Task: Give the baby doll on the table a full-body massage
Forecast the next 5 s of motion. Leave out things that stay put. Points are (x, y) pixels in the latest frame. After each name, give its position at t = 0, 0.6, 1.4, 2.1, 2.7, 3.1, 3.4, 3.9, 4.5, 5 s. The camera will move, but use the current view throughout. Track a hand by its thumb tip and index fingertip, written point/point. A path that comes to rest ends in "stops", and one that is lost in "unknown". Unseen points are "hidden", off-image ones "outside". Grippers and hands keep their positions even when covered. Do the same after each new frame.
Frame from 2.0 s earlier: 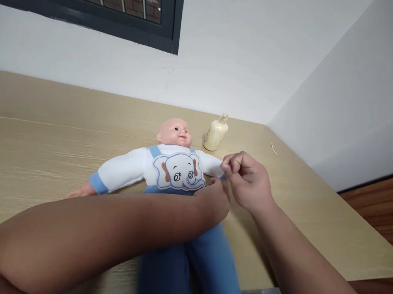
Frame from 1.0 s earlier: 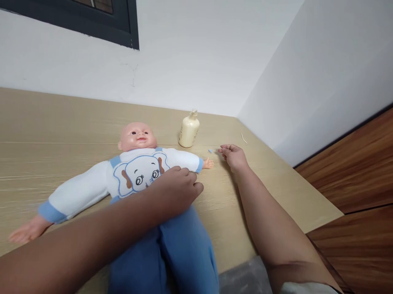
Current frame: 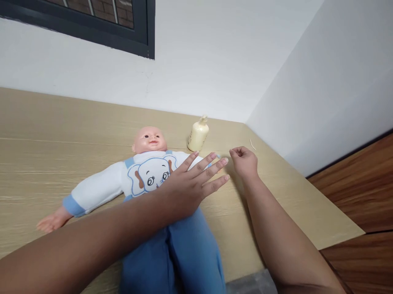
left hand: (203, 189)/(227, 178) (203, 191)/(223, 178) (205, 195)/(207, 196) (204, 206)/(204, 199) (203, 207)/(204, 199) (204, 207)/(201, 203) (201, 207)/(198, 207) stops
right hand: (231, 152)/(231, 153) (228, 149)/(230, 146) (208, 180)/(208, 162) (205, 175)/(205, 153) (205, 172)/(205, 163) (204, 171)/(206, 161) (199, 178)/(198, 159) (197, 176)/(203, 170) (201, 171)/(218, 172) (198, 176)/(204, 166)

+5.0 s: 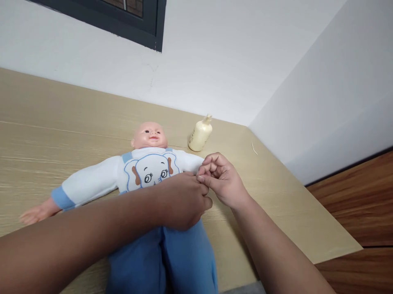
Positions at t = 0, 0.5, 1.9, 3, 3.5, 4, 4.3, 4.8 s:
right hand: (199, 177)/(206, 167) (199, 177)/(212, 173) (199, 176)/(215, 177) (228, 154)/(229, 156) (212, 168)/(211, 144) (188, 184)/(180, 160) (188, 184)/(178, 161) (189, 185)/(176, 167)

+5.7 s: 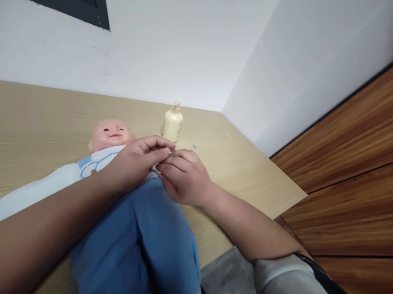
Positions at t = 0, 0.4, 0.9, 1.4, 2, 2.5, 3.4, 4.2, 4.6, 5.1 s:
left hand: (173, 152)/(175, 149) (177, 158)/(177, 155) (171, 154)/(171, 145) (175, 155)/(173, 151) (177, 159)/(172, 153) (175, 162)/(179, 157) (176, 164)/(176, 163) (176, 174)/(177, 180) unknown
right hand: (165, 174)/(158, 172) (164, 174)/(169, 178) (181, 154)/(182, 147) (176, 156)/(183, 148) (174, 158)/(183, 153) (174, 156)/(173, 159) (178, 156)/(169, 161) unknown

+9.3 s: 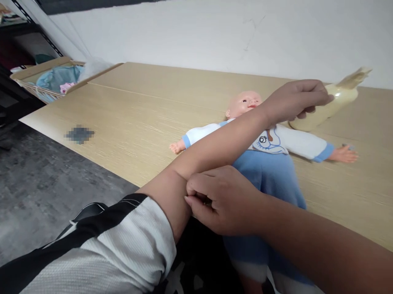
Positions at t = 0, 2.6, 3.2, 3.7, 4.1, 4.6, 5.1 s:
baby doll in blue and white elephant outfit: (261, 161) (261, 161) (261, 161) (261, 161) (261, 161) (261, 161) (256, 154)
left hand: (326, 96)/(314, 101) (309, 150)/(303, 148) (311, 149)/(304, 147) (319, 142)/(308, 145) (313, 143)/(304, 144) (312, 114)/(303, 121) (235, 124)/(233, 125)
right hand: (193, 200)/(200, 203) (162, 268)/(172, 213) (167, 247)/(171, 202) (244, 165)/(251, 131) (315, 157)/(330, 135) (293, 159)/(298, 140) (303, 159)/(314, 139)

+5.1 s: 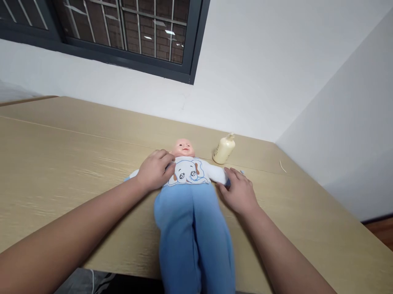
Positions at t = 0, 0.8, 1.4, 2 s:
left hand: (174, 164)/(174, 164) (151, 172)/(154, 166) (130, 174)/(126, 171) (145, 155)/(149, 147)
right hand: (221, 184)/(224, 170) (223, 191)/(222, 181) (238, 183)/(238, 179) (246, 178)/(239, 168)

